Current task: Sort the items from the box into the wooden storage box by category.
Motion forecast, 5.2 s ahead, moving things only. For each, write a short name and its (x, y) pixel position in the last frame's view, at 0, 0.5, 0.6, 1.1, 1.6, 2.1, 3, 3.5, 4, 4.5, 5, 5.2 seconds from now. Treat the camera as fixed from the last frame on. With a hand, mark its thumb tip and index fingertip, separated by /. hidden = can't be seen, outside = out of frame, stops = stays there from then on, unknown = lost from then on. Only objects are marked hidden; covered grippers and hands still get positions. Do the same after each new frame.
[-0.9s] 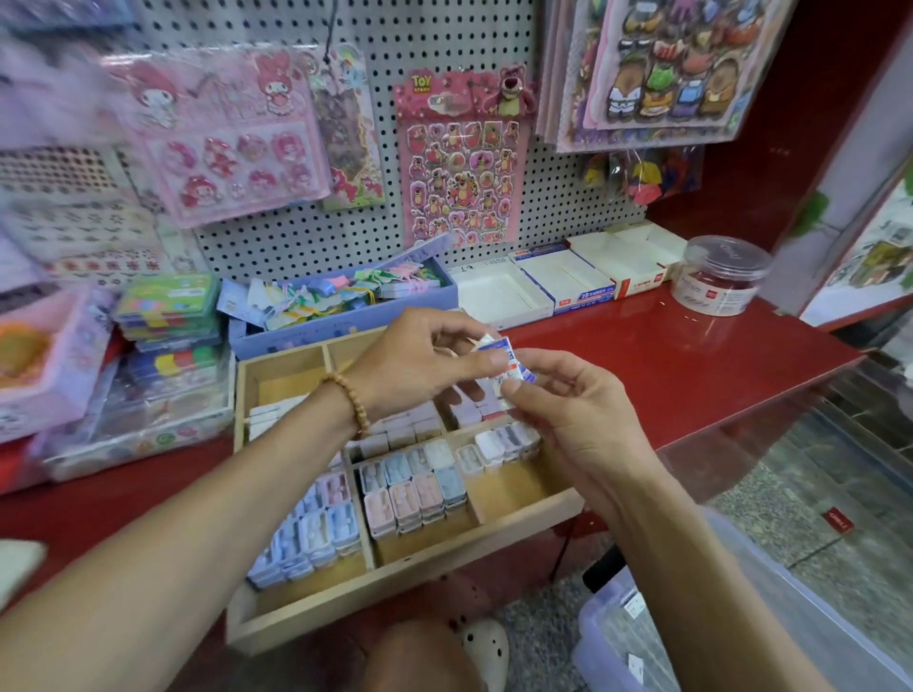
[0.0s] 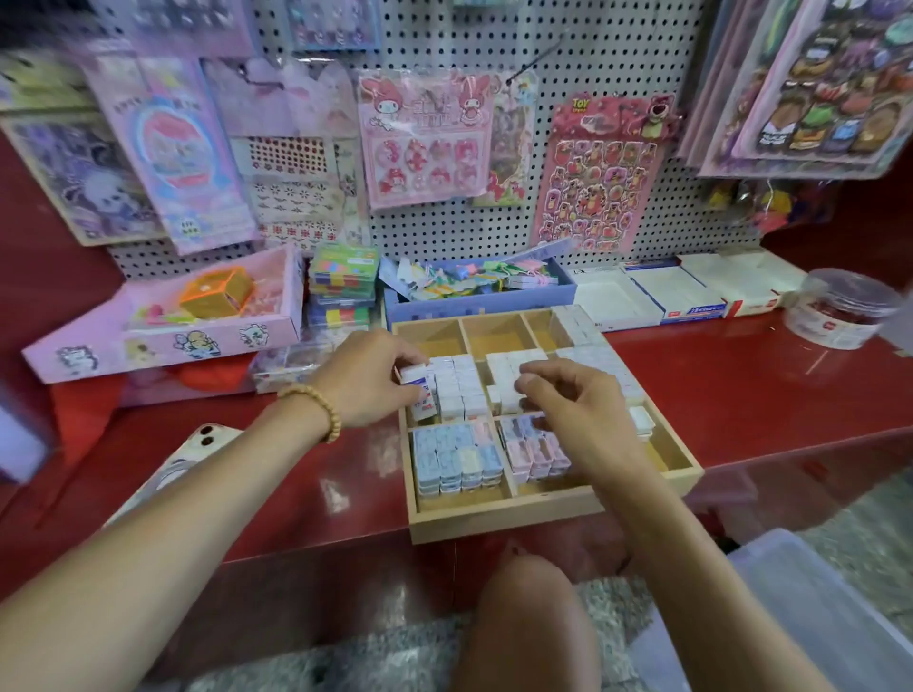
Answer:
eraser in blue and white sleeve: (418, 380) (427, 391) stops
small white eraser: (696, 616) (696, 616) (696, 616) (696, 616) (696, 616) (696, 616) (696, 616) (696, 616) (696, 616) (708, 607) (711, 607) (716, 619)
small white eraser: (695, 674) (695, 674) (695, 674) (695, 674) (695, 674) (695, 674) (695, 674) (695, 674) (696, 649) (699, 618) hidden hidden
left hand: (424, 387)/(423, 374) (431, 399)/(430, 384) (428, 395)/(431, 387) (430, 396)/(427, 396) (466, 369)/(473, 379) (746, 568)/(766, 582) (746, 646)/(723, 637) (742, 654)/(717, 641) (737, 652)/(716, 640) stops
right hand: (524, 376)/(517, 373) (592, 386)/(580, 382) (592, 388)/(580, 385) (602, 398)/(586, 395) (708, 409)/(694, 398) outside outside outside (689, 654)/(699, 647) (688, 615)/(707, 595) (706, 612)/(723, 594) (711, 625)/(724, 611)

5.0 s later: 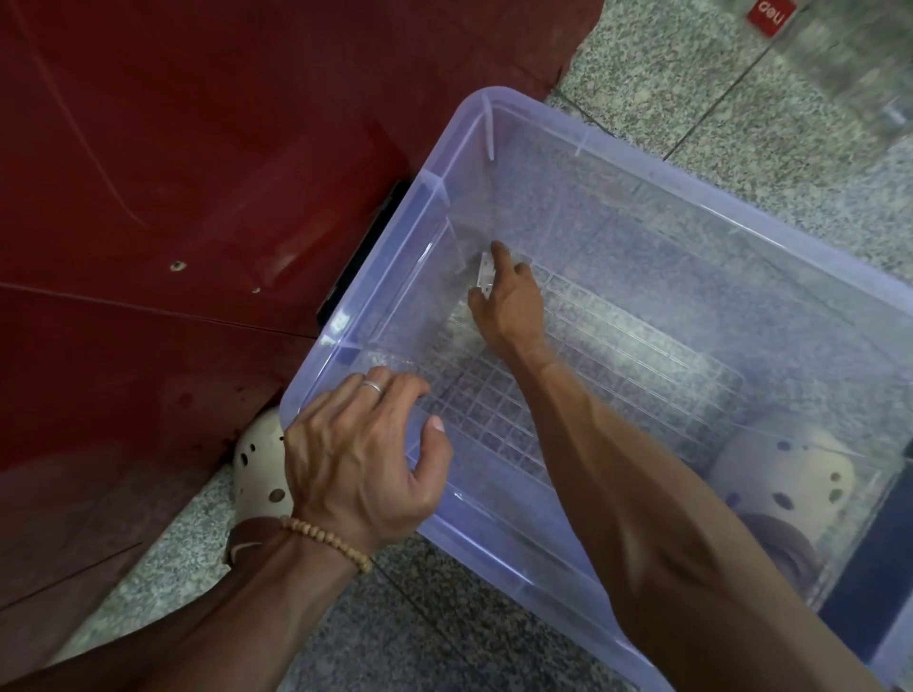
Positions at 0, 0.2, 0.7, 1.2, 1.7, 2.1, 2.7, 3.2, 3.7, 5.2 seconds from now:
small white eraser: (485, 271) (495, 283) (579, 351) hidden hidden hidden hidden hidden hidden hidden
left hand: (433, 412)/(423, 391) (433, 414)/(422, 392) (433, 397)/(428, 368) unknown
right hand: (476, 286)/(495, 242) (487, 299)/(501, 266) (552, 353)/(575, 336) unknown

